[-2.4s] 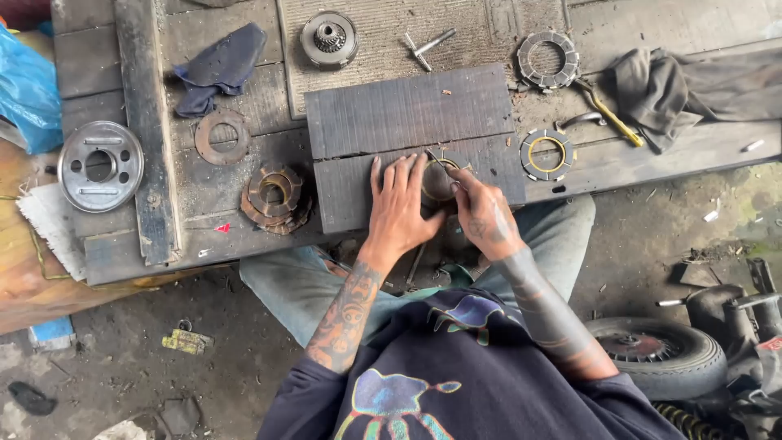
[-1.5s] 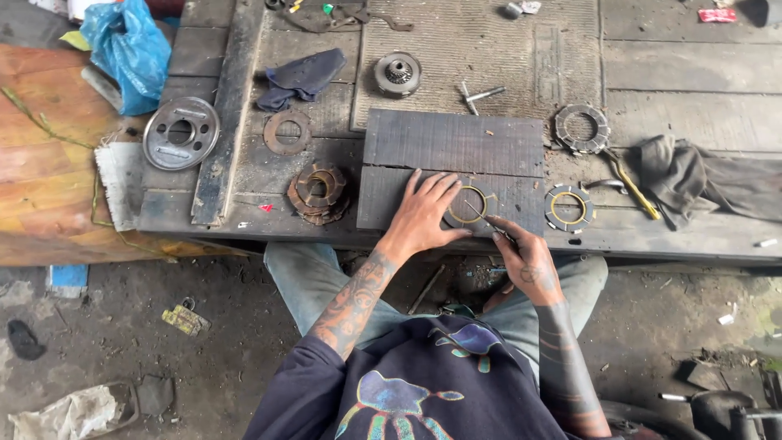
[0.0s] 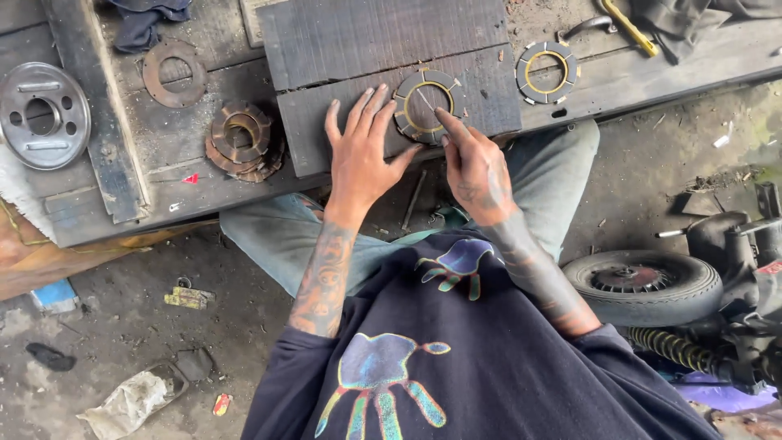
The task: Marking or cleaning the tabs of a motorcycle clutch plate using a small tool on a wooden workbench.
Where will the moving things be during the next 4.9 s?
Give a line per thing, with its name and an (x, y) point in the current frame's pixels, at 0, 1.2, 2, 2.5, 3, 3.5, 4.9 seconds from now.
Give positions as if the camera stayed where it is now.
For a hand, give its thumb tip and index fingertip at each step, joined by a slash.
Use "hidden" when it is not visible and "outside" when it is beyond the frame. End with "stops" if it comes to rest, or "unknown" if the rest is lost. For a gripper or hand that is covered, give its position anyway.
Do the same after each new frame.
clutch plate with yellow inner ring: (428, 108) (424, 108) (417, 119) (430, 124) (423, 130) (424, 123) (447, 116)
small dark-handled screwdriver: (440, 120) (431, 110) (461, 118) (462, 119) (445, 127) (431, 126) (457, 123)
left hand: (418, 149)/(395, 101) (430, 143)/(399, 94) (442, 143)/(414, 87) (442, 165)/(428, 92) (425, 155)/(406, 108) (432, 163)/(404, 105) (445, 158)/(431, 101)
right hand: (447, 141)/(437, 112) (449, 144)/(430, 110) (475, 143)/(459, 109) (470, 141)/(460, 107) (454, 152)/(442, 122) (442, 149)/(430, 118) (466, 146)/(457, 113)

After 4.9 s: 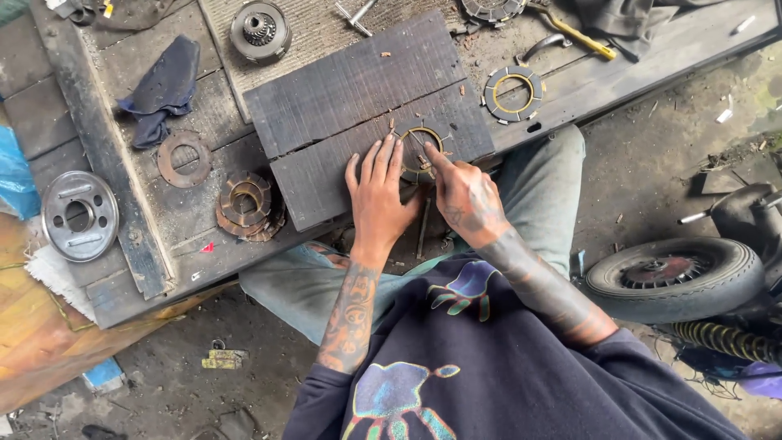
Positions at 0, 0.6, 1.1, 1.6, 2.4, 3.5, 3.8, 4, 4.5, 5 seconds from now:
clutch plate with yellow inner ring: (419, 150) (415, 154) (424, 158) (427, 149) (419, 150) (419, 129) (418, 135) (399, 134) (344, 131) (342, 165)
small dark-handled screwdriver: (429, 155) (416, 130) (462, 162) (437, 153) (417, 113) (463, 149) (463, 141) (480, 141) (515, 72) (542, 18)
left hand: (426, 188)/(401, 141) (430, 186)/(398, 137) (452, 196)/(399, 145) (440, 184)/(405, 137) (433, 185)/(407, 130) (432, 166)/(424, 140) (429, 161)/(424, 151) (374, 122)/(372, 108) (326, 151)/(325, 138) (328, 192)/(337, 186)
right hand: (442, 175)/(427, 146) (432, 147)/(415, 125) (475, 186)/(463, 155) (450, 174)/(435, 145) (432, 141)/(418, 113) (466, 164)/(451, 140) (475, 160)/(461, 136) (490, 159)/(479, 139) (565, 92)/(558, 79) (548, 30)/(548, 24)

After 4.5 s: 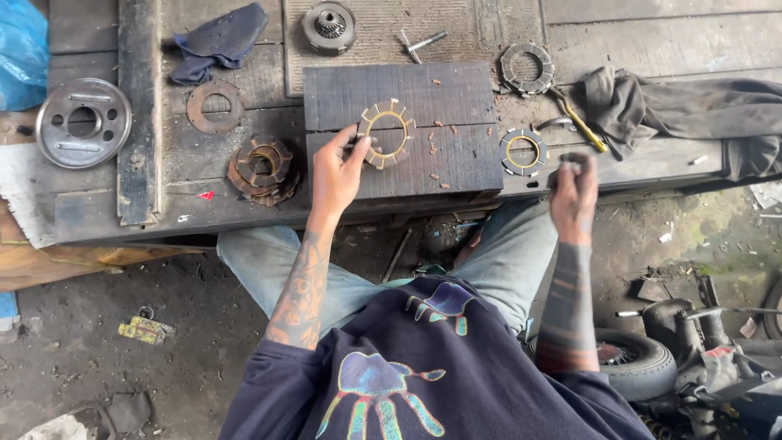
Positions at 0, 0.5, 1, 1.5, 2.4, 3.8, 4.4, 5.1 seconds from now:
clutch plate with yellow inner ring: (386, 133) (373, 162) (360, 168) (362, 169) stops
small dark-handled screwdriver: (528, 139) (550, 113) hidden hidden hidden hidden (401, 95) (401, 95)
yellow-handled wire brush: (579, 123) (579, 123) (579, 123) (579, 123) (595, 102) outside (400, 62) (431, 115)
left hand: (367, 142)/(370, 132) (352, 181)/(364, 177) (374, 200)/(341, 151) (379, 190)/(351, 149) (383, 186)/(350, 137) (399, 189)/(359, 141) (385, 193)/(354, 141) (383, 192)/(345, 135)
right hand: (567, 162)/(563, 151) (552, 124)/(553, 119) (521, 99)/(521, 88) (522, 83)/(521, 74) (606, 115)/(602, 104) (481, 21)/(485, 6) (417, 74)/(416, 79) (413, 132)/(434, 124)

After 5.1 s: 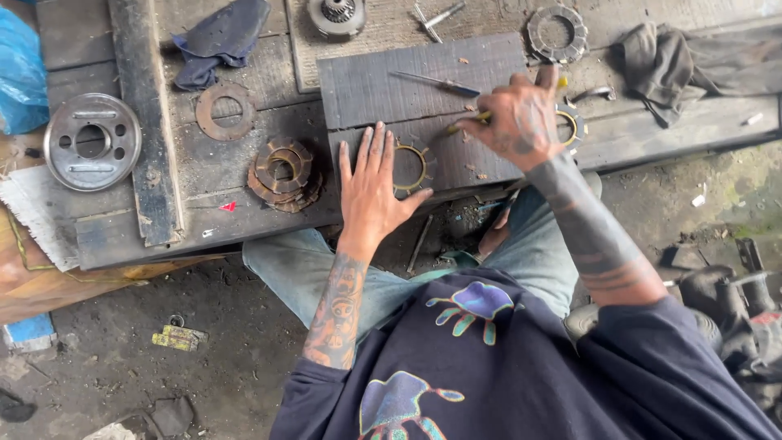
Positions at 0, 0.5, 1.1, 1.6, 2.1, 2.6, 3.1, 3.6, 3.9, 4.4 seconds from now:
yellow-handled wire brush: (495, 112) (472, 133) (473, 133) (464, 137) (465, 131) (469, 129) (473, 127) (479, 124) (470, 134) (491, 125)
right hand: (459, 125)/(483, 115) (440, 146)/(463, 139) (446, 146)/(465, 133) (432, 154)/(449, 142) (438, 145)/(454, 136) (442, 147)/(462, 136) (444, 144)/(460, 133) (449, 141)/(466, 131) (433, 147)/(455, 140) (459, 139)/(480, 132)

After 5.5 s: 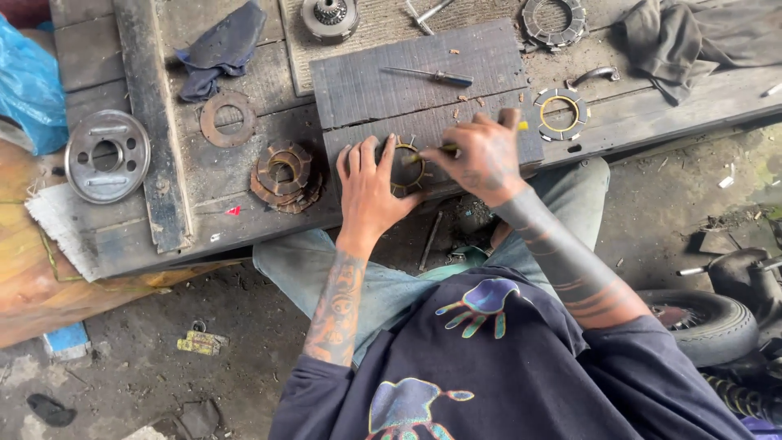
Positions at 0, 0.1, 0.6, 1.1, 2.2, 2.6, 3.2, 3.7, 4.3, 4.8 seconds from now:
clutch plate with yellow inner ring: (403, 166) (402, 164) (402, 164) (402, 164) (402, 164) (402, 164) (394, 156) (386, 158) stops
yellow-handled wire brush: (462, 144) (468, 134) (469, 128) (483, 122) (472, 128) (468, 144) (471, 156) (460, 173) (454, 177) (462, 174)
left hand: (430, 196)/(392, 138) (432, 193)/(390, 139) (431, 189)/(389, 134) (428, 186)/(394, 133) (429, 191)/(398, 138) (425, 198)/(401, 145) (403, 191)/(391, 132) (408, 181)/(375, 126) stops
right hand: (418, 147)/(447, 151) (428, 135)/(452, 139) (432, 138)/(452, 130) (448, 137)/(465, 126) (436, 138)/(456, 133) (433, 151)/(450, 154) (467, 155)/(439, 145) (479, 226)/(431, 165) (455, 207)/(426, 167) (468, 200)/(433, 162)

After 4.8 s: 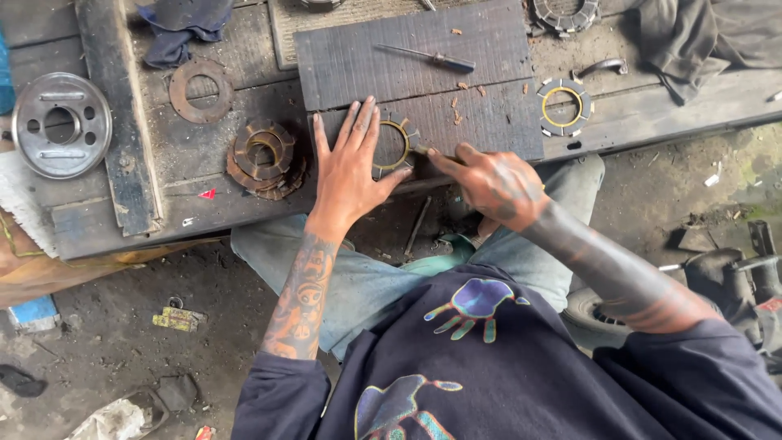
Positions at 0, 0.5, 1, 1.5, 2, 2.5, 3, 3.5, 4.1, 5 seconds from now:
yellow-handled wire brush: (468, 169) (487, 170) (469, 186) (453, 180) (449, 180) (445, 179) (448, 184) (441, 179) (448, 188) (479, 182)
right hand: (472, 197)/(438, 153) (483, 175)/(452, 148) (460, 189)/(433, 166) (450, 181)/(424, 162) (446, 187)/(419, 164) (444, 182)/(415, 163) (449, 191)/(422, 165) (440, 183)/(412, 158) (448, 192)/(424, 162) (474, 190)/(455, 176)

